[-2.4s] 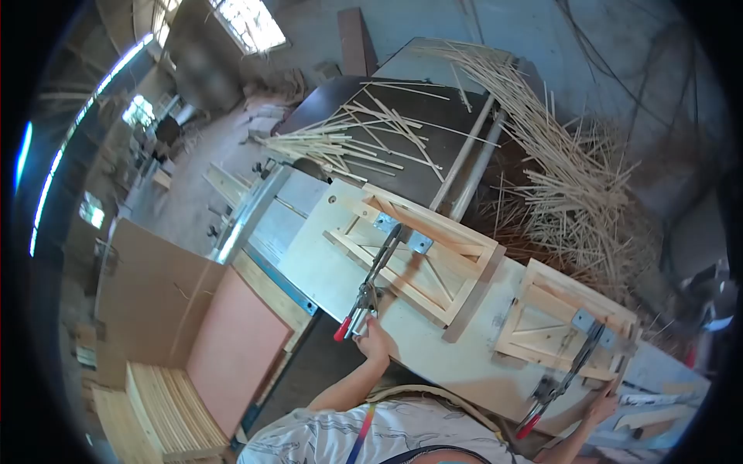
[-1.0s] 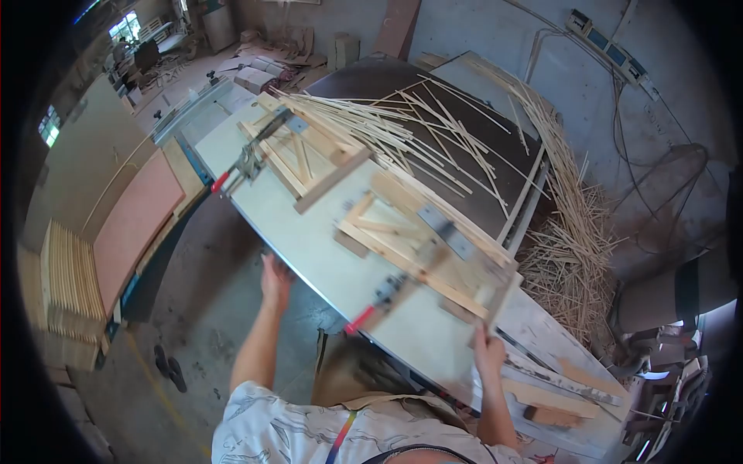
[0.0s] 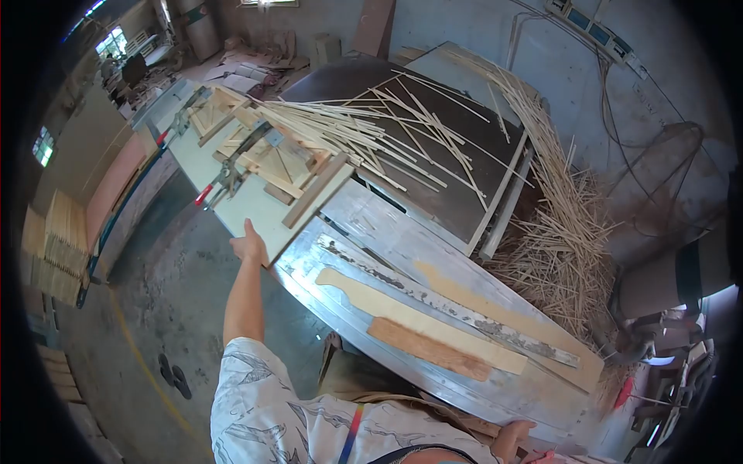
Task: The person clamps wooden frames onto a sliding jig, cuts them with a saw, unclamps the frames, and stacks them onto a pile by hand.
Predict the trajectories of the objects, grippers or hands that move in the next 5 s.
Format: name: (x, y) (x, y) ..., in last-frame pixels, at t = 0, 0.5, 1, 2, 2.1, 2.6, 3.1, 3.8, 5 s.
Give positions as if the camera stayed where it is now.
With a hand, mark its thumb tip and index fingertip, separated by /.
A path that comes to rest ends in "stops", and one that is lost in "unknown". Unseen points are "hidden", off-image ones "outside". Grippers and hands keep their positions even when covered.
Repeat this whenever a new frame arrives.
pale plywood sliding jig: (221, 174) (218, 156) (294, 162) (369, 300) (378, 302) (460, 344) (508, 366) outside outside
cross-braced wooden frame: (211, 114) (220, 110) (247, 133) (381, 238) (381, 238) (424, 255) (454, 273) (454, 273) outside
cross-braced wooden frame: (279, 160) (272, 152) (334, 183) (538, 346) (538, 346) (556, 342) (567, 345) stops
red-handled toggle clamp with wooden bar: (181, 118) (190, 117) (207, 137) (287, 218) (300, 227) (389, 272) (445, 315) (430, 314) (430, 314)
red-handled toggle clamp with wooden bar: (229, 172) (233, 159) (286, 211) (534, 394) (534, 394) (562, 387) (581, 398) (578, 403) (578, 403)
left hand: (255, 219)/(243, 240) (248, 207)/(242, 231) (315, 252)/(298, 252) (302, 315)/(294, 318) (281, 272)/(266, 270) (371, 301)/(356, 312) (428, 342)/(411, 351) (430, 335)/(427, 316) unknown
right hand: (541, 421)/(522, 429) (525, 417)/(508, 416) (539, 425)/(523, 431) (560, 392)/(564, 382) (517, 390)/(515, 386) (532, 399)/(529, 404) (553, 420)/(555, 419) (643, 397)/(661, 383) outside

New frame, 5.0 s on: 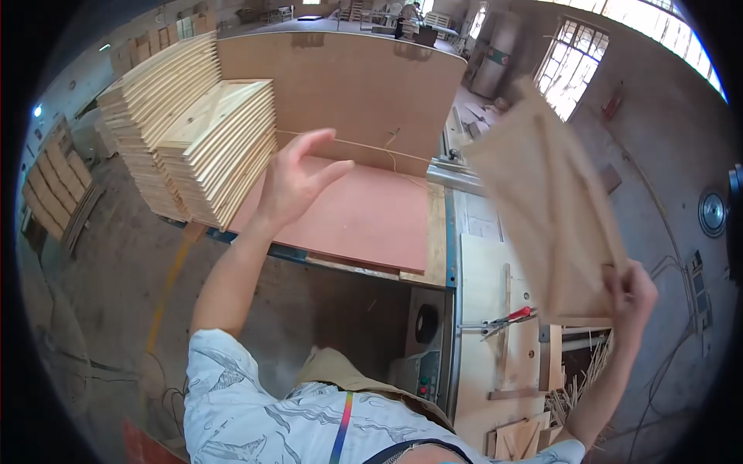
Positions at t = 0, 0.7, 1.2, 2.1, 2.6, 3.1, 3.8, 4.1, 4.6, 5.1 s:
cross-braced wooden frame: (551, 215) (212, 123) (203, 109) (212, 95) hidden hidden hidden hidden hidden hidden
cross-braced wooden frame: (522, 441) (522, 441) (522, 441) (522, 441) (522, 441) (522, 441) (638, 417) (687, 257) (569, 168) (554, 178)
left hand: (347, 167)/(335, 131) (160, 130)/(168, 125) (166, 137)/(175, 139) (163, 148)/(173, 148) (432, 208)/(450, 203) (575, 428)/(582, 421) (649, 397)/(646, 387) (666, 260)/(660, 260) (468, 260)/(465, 243) (467, 258)/(463, 239)
right hand: (617, 268)/(625, 268) (304, 100)/(322, 95) (253, 85)/(257, 86) (263, 119)/(268, 125) (454, 393)/(449, 393) outside outside (688, 321)/(695, 317) (596, 173)/(590, 158) (574, 175)/(565, 160)

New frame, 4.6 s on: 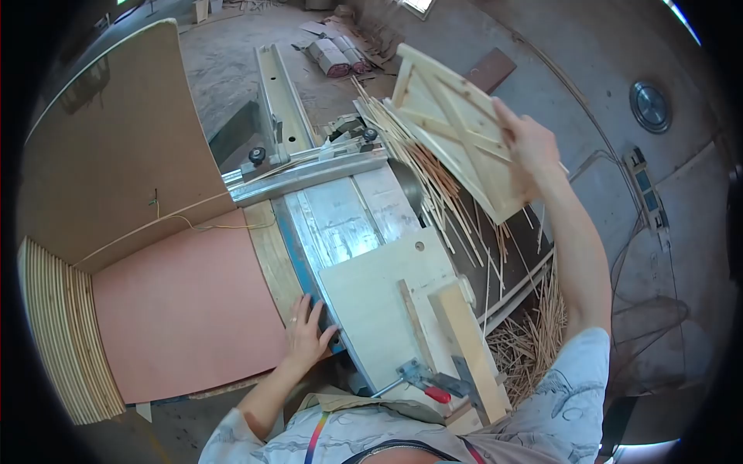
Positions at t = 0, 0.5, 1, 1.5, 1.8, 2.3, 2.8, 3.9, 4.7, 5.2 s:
cross-braced wooden frame: (462, 133) (431, 128) (463, 157) (575, 310) (615, 335) (509, 329) (466, 345) (493, 384) stops
cross-braced wooden frame: outside outside outside outside outside outside outside outside hidden (604, 421)
red-handled toggle clamp with wooden bar: (435, 383) (435, 383) (435, 383) (435, 383) (435, 383) (429, 382) (423, 381) hidden hidden outside
bunch of thin wood offcut strips: (430, 180) (433, 178) (446, 186) (571, 245) (579, 296) hidden hidden hidden hidden hidden
left hand: (340, 329)/(326, 306) (339, 323)/(321, 299) (338, 321)/(320, 299) (334, 324)/(320, 304) (364, 334)/(354, 318) (456, 393)/(457, 387) (440, 400)/(445, 394) (513, 430)/(526, 413) outside (617, 389)/(613, 387)
right hand: (516, 131)/(502, 104) (467, 118)/(446, 96) (497, 142)/(490, 128) (605, 308)/(606, 304) (627, 360)/(631, 355) (527, 313)/(531, 303) (485, 326)/(487, 317) (571, 452)/(579, 451) unknown

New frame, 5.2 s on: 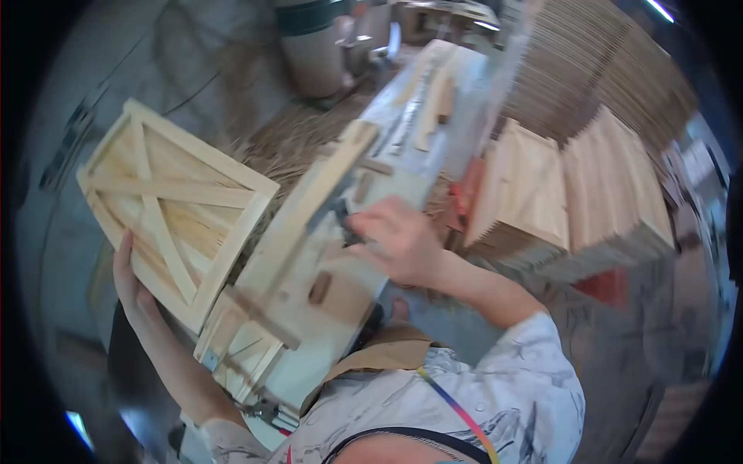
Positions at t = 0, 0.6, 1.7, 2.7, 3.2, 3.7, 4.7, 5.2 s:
pale plywood sliding jig: (308, 319) (308, 319) (304, 324) (331, 323) (324, 324) (323, 343) (350, 300) (329, 321)
cross-braced wooden frame: (241, 354) (241, 354) (241, 354) (231, 376) (238, 366) (245, 355) (271, 297) (254, 334)
cross-braced wooden frame: (172, 209) (283, 217) (315, 206) (295, 245) (301, 240) (323, 225) (337, 194) (313, 228)
red-handled toggle clamp with wooden bar: (265, 412) (265, 412) (265, 412) (212, 423) (232, 388) (284, 335) (351, 196) hidden
red-handled toggle clamp with wooden bar: (346, 223) (353, 227) (345, 224) (341, 243) (346, 240) (352, 242) (376, 191) (362, 231)
left hand: (135, 232)/(145, 220) (263, 217)/(261, 216) (247, 233)/(241, 230) (297, 415)/(318, 415) (294, 413)/(316, 409) (349, 356)/(346, 360) (408, 197)/(422, 216) (403, 231)/(402, 243)
right hand: (364, 250)/(364, 221) (353, 218)/(364, 212) (397, 166)/(399, 171) (373, 169)/(394, 168) (383, 174)/(392, 177) (387, 172)/(392, 173) (472, 75)/(477, 87) (470, 78)/(467, 89)

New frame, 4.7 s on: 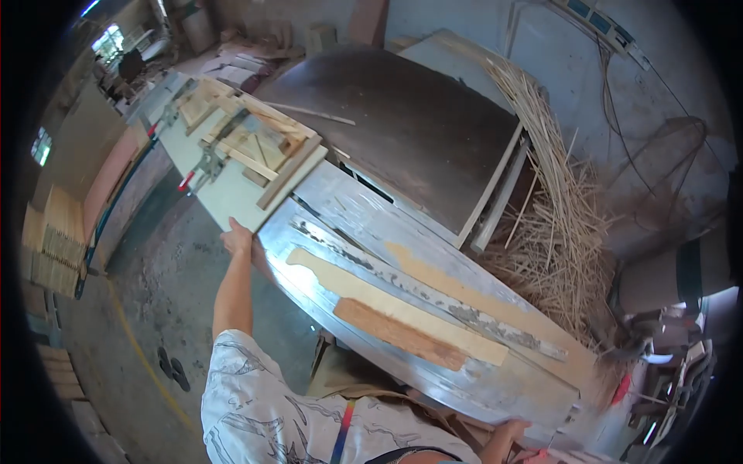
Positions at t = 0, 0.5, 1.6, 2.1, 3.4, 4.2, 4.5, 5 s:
pale plywood sliding jig: (209, 168) (213, 160) (281, 224) (285, 233) stops
cross-braced wooden frame: (200, 104) (201, 103) (269, 151) (261, 148) (261, 148) (261, 148) (264, 162) (133, 85)
cross-braced wooden frame: (258, 145) (256, 138) (362, 224) (385, 231) stops
red-handled toggle clamp with wooden bar: (171, 113) hidden hidden (207, 170) (210, 150) (199, 156) stops
red-handled toggle clamp with wooden bar: (211, 157) (213, 160) (333, 279) (361, 298) (330, 265) (283, 248) stops
left hand: (237, 213)/(233, 234) (247, 227)/(241, 224) (357, 339)/(351, 339) (230, 264)/(220, 266) (198, 179)/(193, 184) (168, 155)/(180, 156) (145, 178)/(153, 183) (99, 226)/(102, 226)
right hand: (539, 421)/(517, 428) (532, 417)/(515, 411) (581, 451)/(573, 459) (471, 382)/(479, 376) (297, 310)/(307, 313) (259, 95)/(276, 79) (293, 128)/(308, 127) (169, 46)/(169, 42)

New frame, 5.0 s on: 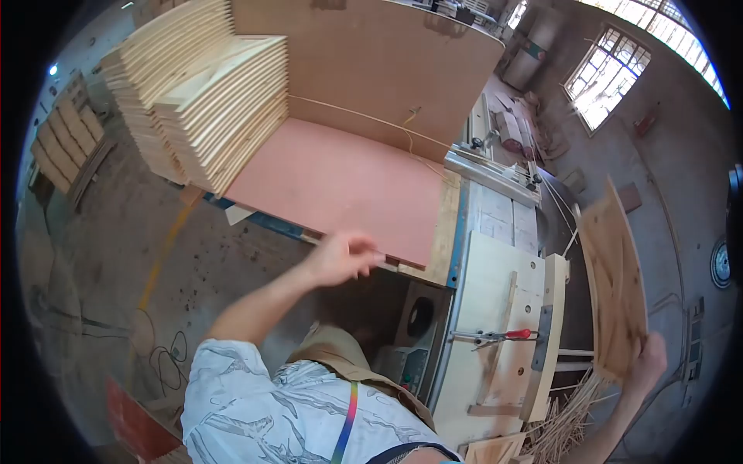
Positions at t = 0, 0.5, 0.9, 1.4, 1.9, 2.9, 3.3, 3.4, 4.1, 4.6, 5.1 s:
cross-braced wooden frame: (613, 284) (286, 230) (217, 79) (218, 76) (224, 76) hidden hidden hidden hidden hidden hidden
cross-braced wooden frame: (493, 450) (493, 450) (493, 450) (493, 450) (493, 450) (493, 450) (493, 450) (500, 451) (665, 379) (546, 305) (520, 315)
red-handled toggle clamp with wooden bar: (511, 336) (511, 336) (511, 336) (511, 336) (511, 336) (511, 336) (511, 336) (511, 336) (511, 336) (511, 336) (515, 286)
left hand: (386, 253)/(384, 247) (209, 203)/(223, 182) (145, 102)/(157, 96) (168, 100)/(172, 106) (165, 96)/(168, 108) (602, 352)/(599, 346) (557, 428)/(566, 420) (536, 440)/(544, 437) (678, 340)/(668, 333) (553, 267)/(555, 261) (543, 275)/(545, 274)
right hand: (645, 340)/(648, 343) (391, 199)/(410, 183) (287, 26)/(301, 33) (260, 43)/(260, 52) (270, 41)/(267, 46) (464, 432)/(460, 436) (465, 440)/(452, 447) (465, 441)/(449, 447) (673, 404)/(672, 414) (597, 311)/(604, 303) (565, 330)/(567, 324)

